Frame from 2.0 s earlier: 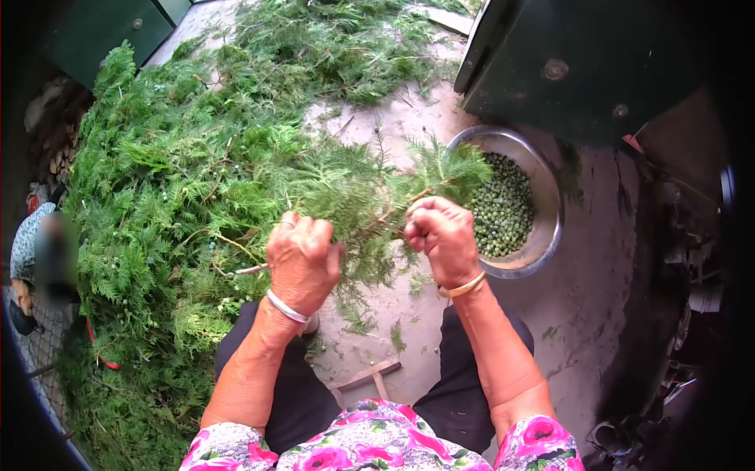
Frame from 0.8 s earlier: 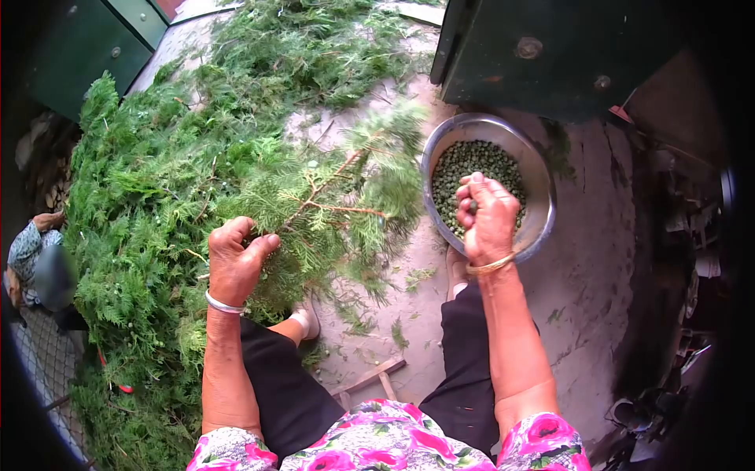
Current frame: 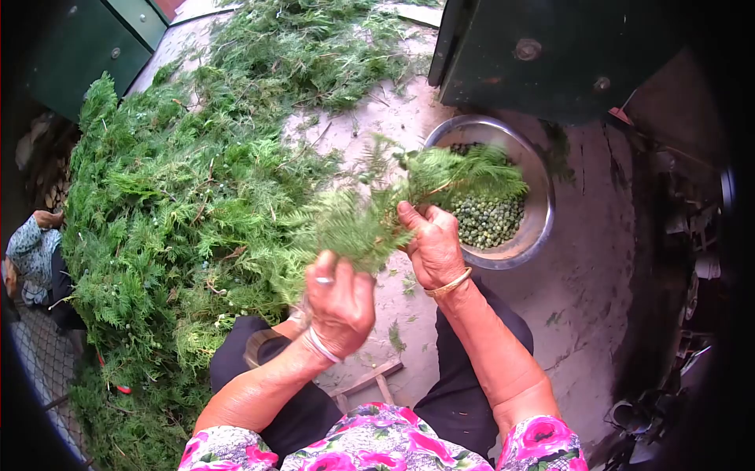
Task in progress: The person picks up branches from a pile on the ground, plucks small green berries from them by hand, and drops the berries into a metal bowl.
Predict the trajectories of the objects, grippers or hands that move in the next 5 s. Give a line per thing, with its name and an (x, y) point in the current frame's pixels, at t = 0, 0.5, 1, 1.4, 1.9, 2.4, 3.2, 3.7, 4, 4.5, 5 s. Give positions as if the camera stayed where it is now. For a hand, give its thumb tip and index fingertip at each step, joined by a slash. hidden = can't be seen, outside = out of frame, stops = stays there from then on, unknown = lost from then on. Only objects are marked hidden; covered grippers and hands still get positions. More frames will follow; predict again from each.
large green cypress branch: (401, 206) (428, 187) (365, 223) (375, 235) (383, 220) (379, 231) (368, 228) (366, 233) (367, 229) (365, 246) (367, 260)
handful of green berries: hidden hidden (333, 240) (330, 233) (326, 224) (322, 213) hidden hidden hidden (312, 247) (309, 247)
left hand: (362, 283)/(362, 269) (365, 283)/(367, 263) (345, 245)/(332, 234) (275, 198)/(283, 199) (384, 251)/(371, 228) (334, 220)/(333, 208) (359, 223)/(351, 211) (340, 213)/(343, 211) (347, 212)/(341, 210) (328, 213)/(318, 224) (309, 216)/(305, 218)
right hand: (402, 204)/(396, 207) (425, 199)/(418, 190) (385, 241)/(370, 225) (392, 250)/(382, 237) (388, 236)/(376, 222) (403, 242)/(394, 231) (381, 240)/(369, 234) (380, 252)/(364, 235) (372, 256)/(359, 245) (378, 259)/(375, 247) (380, 259)/(379, 258)

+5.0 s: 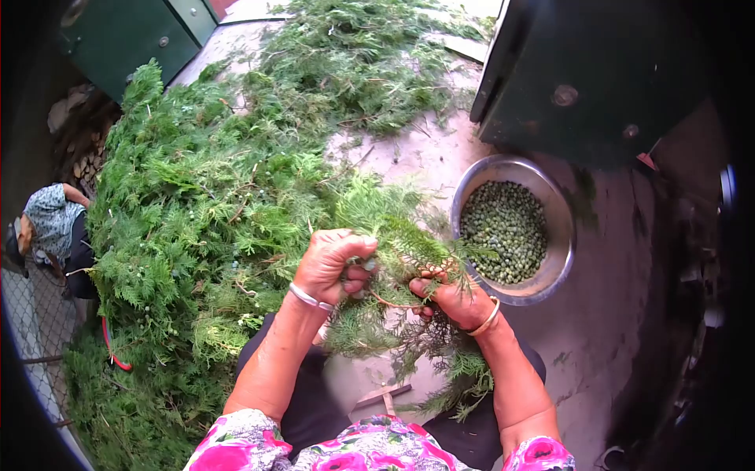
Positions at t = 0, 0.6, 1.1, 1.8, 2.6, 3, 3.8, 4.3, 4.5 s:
large green cypress branch: (407, 283) (417, 272) (424, 305) (418, 270) (430, 266) (445, 257) (411, 257) stops
handful of green berries: (357, 265) (351, 233) (548, 217) hidden hidden hidden hidden hidden hidden
left hand: (362, 237)/(357, 238) (333, 209)/(358, 213) (565, 158)/(551, 145) (369, 225)/(367, 229) (295, 190)/(300, 197) (353, 216)/(351, 215) (383, 254)/(367, 263) (393, 264)/(385, 261) (384, 257)/(360, 260)
right hand: (417, 283)/(416, 282) (422, 270)/(431, 262) (414, 272)/(423, 262) (427, 255)/(417, 258) (436, 249)/(427, 263) (458, 236)/(439, 256) (409, 275)/(414, 272) (412, 277)/(417, 275) (408, 280)/(411, 272)

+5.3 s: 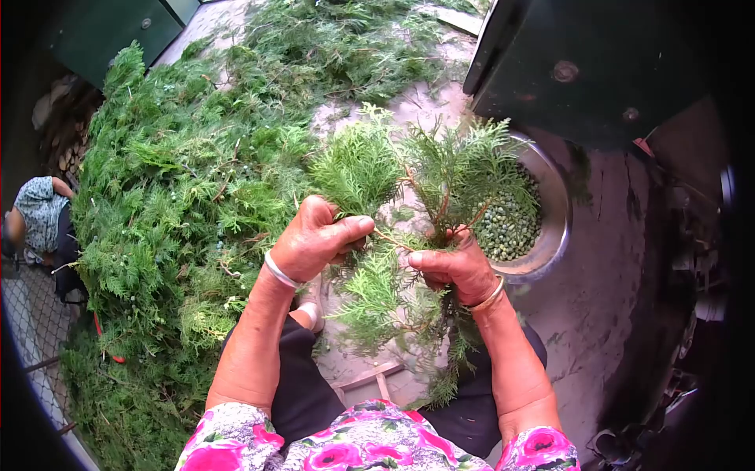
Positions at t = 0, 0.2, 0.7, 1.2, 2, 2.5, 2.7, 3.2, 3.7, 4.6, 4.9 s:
large green cypress branch: (425, 235) (450, 230) (441, 221) (444, 214) (441, 217) (454, 231) (443, 242) (449, 248) (458, 236) (455, 239) (469, 247)
handful of green berries: hidden (277, 191) (318, 203) (360, 214) (349, 213) (300, 203) (364, 204) hidden hidden hidden hidden
handful of green berries: hidden hidden hidden hidden hidden hidden hidden hidden (446, 290) (354, 250) (318, 233)
left hand: (363, 212)/(358, 229) (275, 162)/(292, 176) (362, 215)/(364, 208) (385, 221)/(371, 197) (372, 219)/(373, 213) (285, 181)/(298, 178) (343, 161)/(366, 165) (549, 159)/(530, 126) (448, 302)/(440, 286) (423, 306)/(428, 292) (317, 202)/(329, 205)
right hand: (415, 258)/(416, 246) (448, 237)/(442, 239) (439, 230)/(437, 228) (430, 228)/(436, 227) (422, 238)/(428, 242) (446, 214)/(451, 221) (430, 229)/(433, 232) (449, 215)/(443, 223) (476, 197)/(464, 203) (480, 199)/(469, 212) (494, 196)/(482, 211)

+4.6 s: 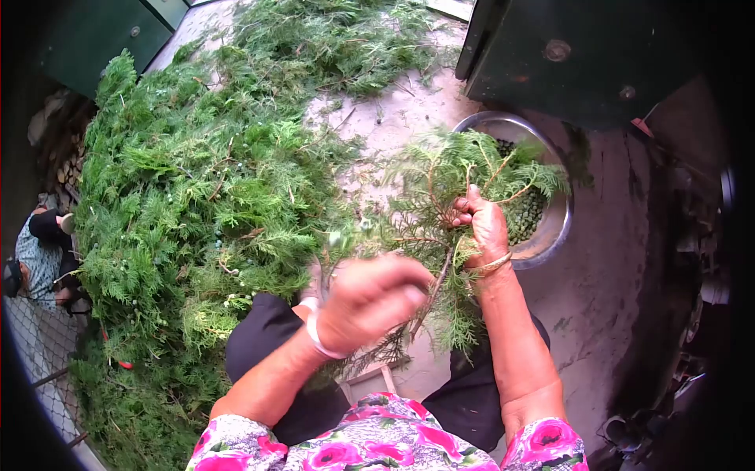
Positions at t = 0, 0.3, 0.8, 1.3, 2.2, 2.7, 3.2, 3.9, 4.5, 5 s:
large green cypress branch: (451, 224) (465, 232) (467, 231) (485, 232) (471, 225) (450, 233) (426, 237) (453, 202) (408, 212) (343, 336)
handful of green berries: (341, 238) (304, 222) (309, 226) (315, 230) (394, 262) (324, 214) hidden hidden hidden hidden
left hand: (414, 293)/(419, 279) (300, 190)/(313, 193) (375, 249)/(367, 242) (312, 214)/(327, 222) (400, 271)/(400, 264) (318, 214)/(332, 190) (545, 126)/(517, 91) (394, 266)/(397, 252) (386, 275)/(386, 259) (310, 383)/(317, 371)
right hand: (474, 181)/(463, 195) (489, 178)/(477, 193) (492, 179)/(482, 192) (505, 179)/(495, 192) (488, 185)/(484, 197) (449, 209)/(442, 212) (430, 207)/(416, 202) (496, 175)/(477, 162) (480, 171)/(456, 175) (480, 207)/(473, 215)

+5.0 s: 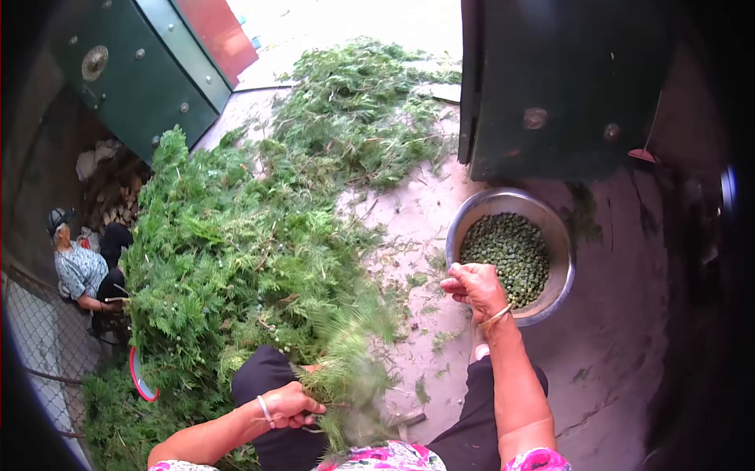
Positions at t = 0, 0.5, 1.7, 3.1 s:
left hand: (321, 404)/(328, 397) (293, 102)/(305, 98) (331, 259)/(332, 258) unknown
right hand: (452, 268)/(449, 275) (443, 262)/(437, 271) (411, 275)/(410, 279) unknown

